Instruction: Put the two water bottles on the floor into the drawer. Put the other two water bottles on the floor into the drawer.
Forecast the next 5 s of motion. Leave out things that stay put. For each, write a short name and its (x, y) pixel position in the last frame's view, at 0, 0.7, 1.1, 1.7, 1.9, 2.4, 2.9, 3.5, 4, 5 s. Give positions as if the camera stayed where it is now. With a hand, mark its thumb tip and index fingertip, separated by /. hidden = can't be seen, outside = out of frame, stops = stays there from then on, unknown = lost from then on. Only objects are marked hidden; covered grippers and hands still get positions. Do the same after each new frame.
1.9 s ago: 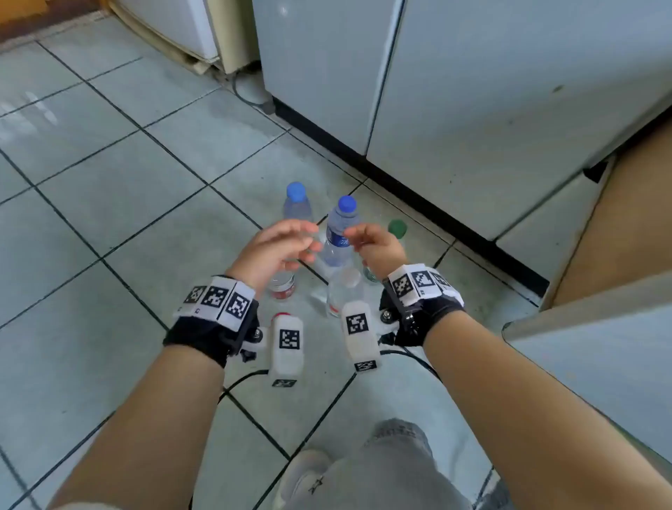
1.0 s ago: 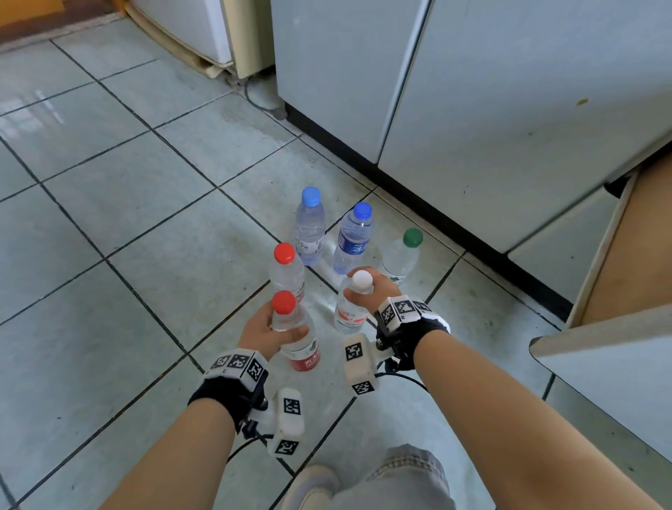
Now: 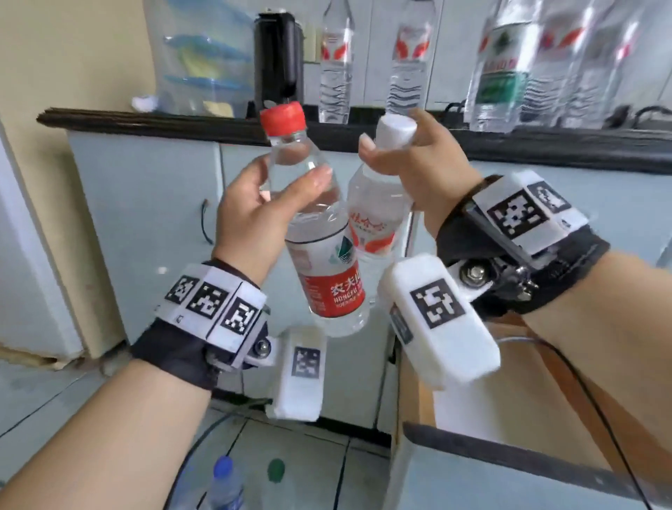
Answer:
red-capped water bottle with red label: (318, 226) (488, 384) (470, 396) (446, 412) (435, 382) stops
small white-capped water bottle: (376, 216) (535, 402) (508, 410) (475, 419) (488, 431) stops
red-capped water bottle with red label: outside outside outside outside outside outside outside outside (151, 468) (550, 327)
small water bottle with dark green cap: (275, 486) (275, 486) (275, 486) (275, 486) (275, 486) (275, 486) (275, 486) (273, 501) outside (610, 368)
left hand: (331, 175)/(316, 158) (505, 348)/(480, 349) unknown
right hand: (353, 146)/(372, 128) (503, 350)/(507, 357) unknown

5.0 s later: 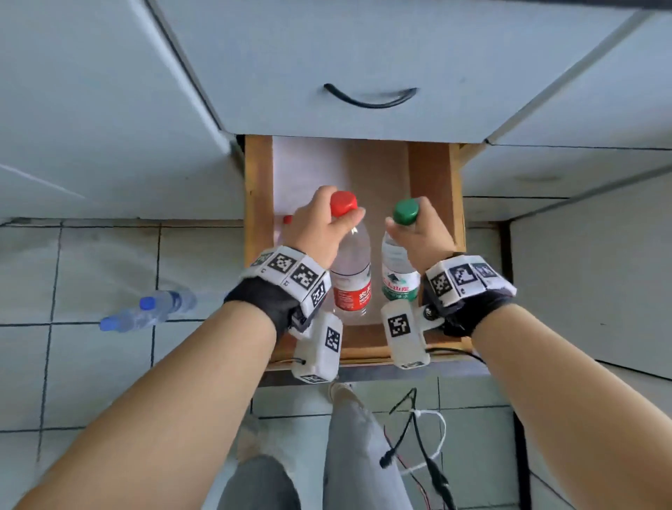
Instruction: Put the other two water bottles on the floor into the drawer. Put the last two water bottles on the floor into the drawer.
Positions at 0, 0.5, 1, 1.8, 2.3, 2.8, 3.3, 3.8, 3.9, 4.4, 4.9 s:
small water bottle with dark green cap: (400, 263) (383, 256) (379, 264) stops
water bottle with light blue cap: (128, 320) (128, 320) (128, 320) (128, 320) (127, 320) (69, 337) outside (247, 234) (297, 233) (330, 265) (357, 267)
water bottle with dark blue cap and label: (168, 303) (168, 303) (168, 303) (168, 303) (158, 305) (133, 314) outside (330, 228) (373, 238) (407, 252) (414, 242)
left hand: (363, 207)/(343, 196) (357, 232)/(352, 209) (349, 229)/(356, 223) outside (127, 326)/(116, 313) (64, 337)/(53, 328) outside (253, 162)/(236, 142) (308, 177)/(290, 164) (335, 204)/(313, 205) (358, 293)/(371, 223)
right hand: (385, 216)/(398, 210) (364, 237)/(379, 227) (361, 245)/(360, 235) (114, 315)/(112, 309) (148, 311)/(146, 300) (117, 314)/(125, 297) outside (330, 157)/(353, 141) (368, 178)/(379, 163) (397, 218)/(402, 205) (406, 276)/(409, 272)

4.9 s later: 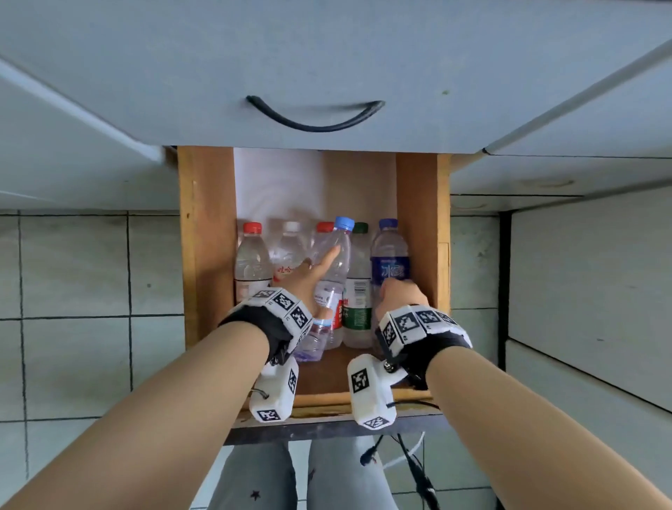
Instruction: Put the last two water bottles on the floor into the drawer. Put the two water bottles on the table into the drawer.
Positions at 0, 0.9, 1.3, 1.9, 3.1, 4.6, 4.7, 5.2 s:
water bottle with light blue cap: (327, 289) (283, 291) (265, 291) (262, 293) (255, 264) stops
left hand: (327, 320)/(343, 240) (271, 312)/(275, 240) (260, 312)/(258, 238) (262, 313)/(265, 254) unknown
right hand: (382, 301)/(387, 294) (373, 316)/(381, 310) (369, 332)/(373, 321) (349, 321)/(359, 311) unknown

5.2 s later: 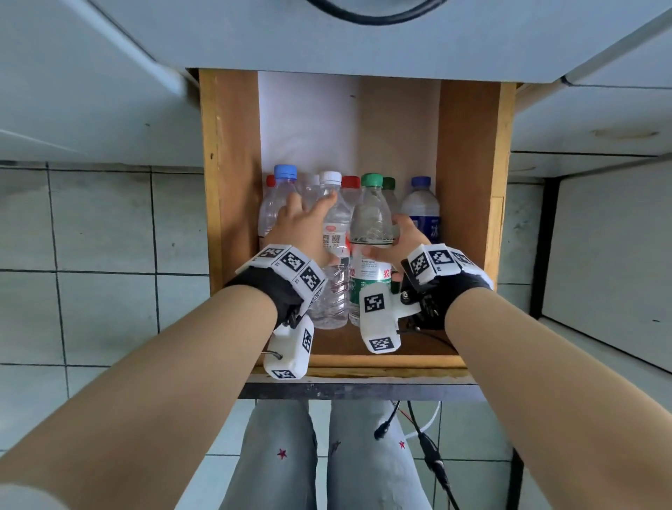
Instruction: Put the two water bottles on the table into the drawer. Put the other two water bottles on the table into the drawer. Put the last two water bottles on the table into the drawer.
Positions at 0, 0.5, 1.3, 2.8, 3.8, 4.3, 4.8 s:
white-capped water bottle with red-white label: (331, 250) (338, 335) stops
white-capped water bottle with red-white label: hidden hidden hidden (413, 247) (425, 202) stops
left hand: (334, 260)/(333, 192) (102, 43)/(142, 19) unknown
right hand: (360, 250)/(389, 220) (230, 150)/(237, 148) unknown

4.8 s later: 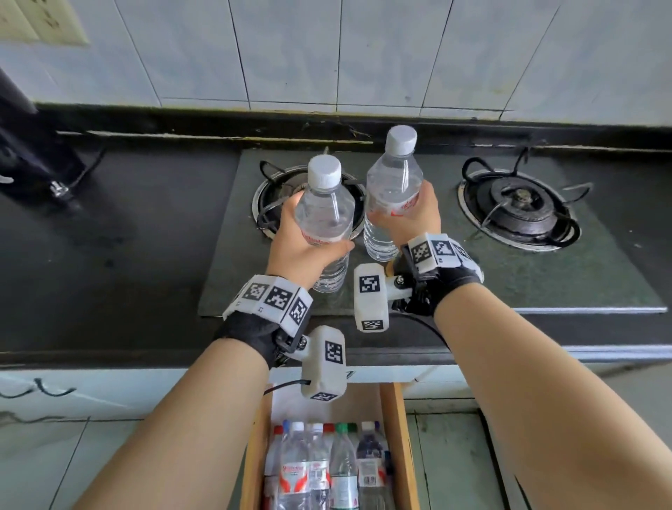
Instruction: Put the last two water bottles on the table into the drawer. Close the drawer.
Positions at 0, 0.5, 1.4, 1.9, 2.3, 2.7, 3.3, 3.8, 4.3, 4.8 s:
white-capped water bottle with red-white label: (294, 473) (294, 473) (294, 473) (294, 473) (308, 492) outside (292, 509) stops
white-capped water bottle with red-white label: (326, 224) (300, 351) (328, 484) stops
white-capped water bottle with red-white label: (392, 196) (387, 274) (367, 479) (364, 482) (363, 481) (361, 482) outside stops
wooden drawer with pale front: (329, 452) (329, 452) (329, 452) (329, 452) (329, 452) (329, 452) (329, 452) (328, 466) (328, 427) (327, 389)
left hand: (353, 243)/(314, 195) (317, 370)/(313, 317) (350, 476)/(322, 461) (343, 482)/(315, 451) (295, 483)/(292, 438) (308, 489)/(306, 471) outside outside outside (275, 414)/(284, 421)
right hand: (370, 208)/(400, 180) (370, 332)/(382, 289) (344, 476)/(374, 461) (350, 482)/(372, 463) (356, 487)/(375, 467) (358, 506)/(373, 478) outside outside outside (358, 425)/(369, 421)

